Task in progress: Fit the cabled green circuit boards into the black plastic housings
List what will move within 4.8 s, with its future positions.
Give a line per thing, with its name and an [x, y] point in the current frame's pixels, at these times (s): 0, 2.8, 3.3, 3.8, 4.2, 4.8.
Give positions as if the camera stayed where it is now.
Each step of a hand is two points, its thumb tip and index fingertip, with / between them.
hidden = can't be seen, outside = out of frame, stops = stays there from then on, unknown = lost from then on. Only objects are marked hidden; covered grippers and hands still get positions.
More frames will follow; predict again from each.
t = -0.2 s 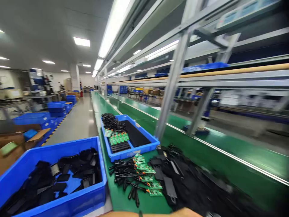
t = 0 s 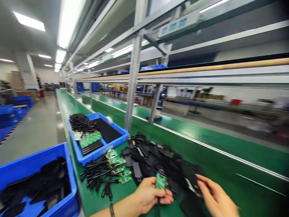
black plastic housing cover: [191, 179] hidden hidden hidden hidden outside
green circuit board with black cables: hidden [105, 159] [110, 148] [185, 196] [182, 190] [192, 188]
left hand: [169, 194]/[167, 187] [105, 170]/[108, 160] [106, 154]/[107, 153] [151, 182]/[154, 179] [147, 175]/[146, 168] [143, 161]/[151, 164]

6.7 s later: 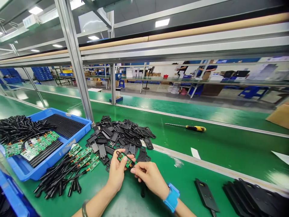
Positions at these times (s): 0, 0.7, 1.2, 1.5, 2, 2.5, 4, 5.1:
green circuit board with black cables: [125, 160] [125, 160] [129, 166] [130, 167] [128, 163] [127, 158] hidden hidden
black plastic housing base: [122, 158] [124, 159] [128, 166] [128, 167] [128, 165] [127, 159] hidden hidden
black plastic housing cover: hidden hidden hidden hidden [143, 159] [143, 157] [135, 165] [199, 187]
left hand: [127, 155]/[124, 151] [129, 156]/[126, 151] [137, 170]/[138, 171] [136, 171]/[138, 171] [133, 161]/[133, 157] [135, 163]/[132, 155] [143, 172]/[141, 166] [128, 184]/[134, 168]
right hand: [132, 169]/[136, 178] [129, 169]/[135, 179] [135, 165]/[131, 165] [135, 165]/[134, 167] [163, 155]/[161, 158] [143, 154]/[148, 152] [138, 153]/[139, 162] [197, 190]/[190, 176]

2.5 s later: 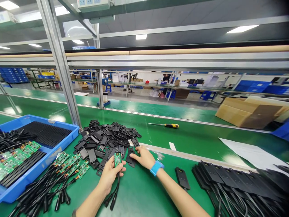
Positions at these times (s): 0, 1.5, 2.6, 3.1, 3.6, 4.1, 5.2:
black plastic housing cover: [132, 157] [125, 164] [177, 175] [182, 180] stops
green circuit board with black cables: hidden hidden hidden [78, 172] [124, 158] [124, 154] [117, 163]
black plastic housing base: hidden hidden hidden hidden [94, 153] [120, 159] [115, 163]
left hand: [125, 163]/[122, 156] [132, 170]/[131, 166] [120, 184]/[124, 168] [77, 167]/[79, 171] [92, 154]/[96, 156] [120, 153]/[124, 148] [119, 158]/[119, 157]
right hand: [132, 155]/[136, 152] [127, 153]/[128, 162] [176, 179]/[171, 168] [125, 180]/[121, 170] [126, 162]/[124, 157] [129, 158]/[127, 155] [123, 168]/[120, 163]

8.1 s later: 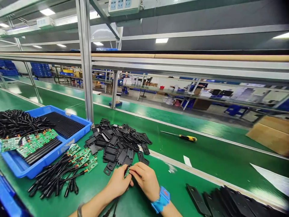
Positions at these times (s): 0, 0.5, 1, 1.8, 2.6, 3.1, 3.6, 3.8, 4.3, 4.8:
green circuit board with black cables: [127, 172] [127, 172] [127, 172] [129, 167] [135, 160] hidden hidden hidden hidden hidden
black plastic housing base: [126, 172] [125, 171] [126, 172] [129, 168] [130, 167] hidden hidden hidden hidden hidden
black plastic housing cover: hidden hidden hidden hidden [135, 168] [134, 168] [138, 166] [162, 175] [191, 192] [191, 192]
left hand: [131, 175]/[132, 176] [131, 174]/[132, 175] [131, 176]/[133, 176] [137, 176]/[134, 166] [140, 184]/[138, 168] [141, 179]/[139, 170] [142, 188]/[134, 160] [143, 191]/[137, 164] [112, 169]/[116, 163] [58, 169]/[65, 165]
right hand: [131, 170]/[129, 171] [131, 169]/[129, 170] [131, 168]/[130, 172] [157, 159]/[159, 162] [137, 161]/[136, 157] [137, 159]/[135, 163] [137, 171]/[137, 156] [162, 181]/[160, 171] [144, 182]/[138, 174] [125, 191]/[120, 191]

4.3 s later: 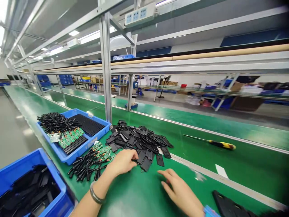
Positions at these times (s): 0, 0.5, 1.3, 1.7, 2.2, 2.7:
green circuit board with black cables: hidden [95, 153] [146, 160] [149, 156] [146, 158] [145, 158]
black plastic housing base: hidden hidden [134, 158] [138, 160] [143, 160] [143, 157]
left hand: [133, 164]/[136, 160] [88, 158]/[93, 156] [133, 154]/[135, 154] [143, 154]/[141, 157] [147, 159]/[148, 156] [148, 160]/[144, 150]
right hand: [166, 182]/[159, 174] [147, 186]/[141, 186] [156, 167]/[150, 165] [157, 165]/[153, 165] [154, 166]/[154, 170] [153, 167]/[153, 170]

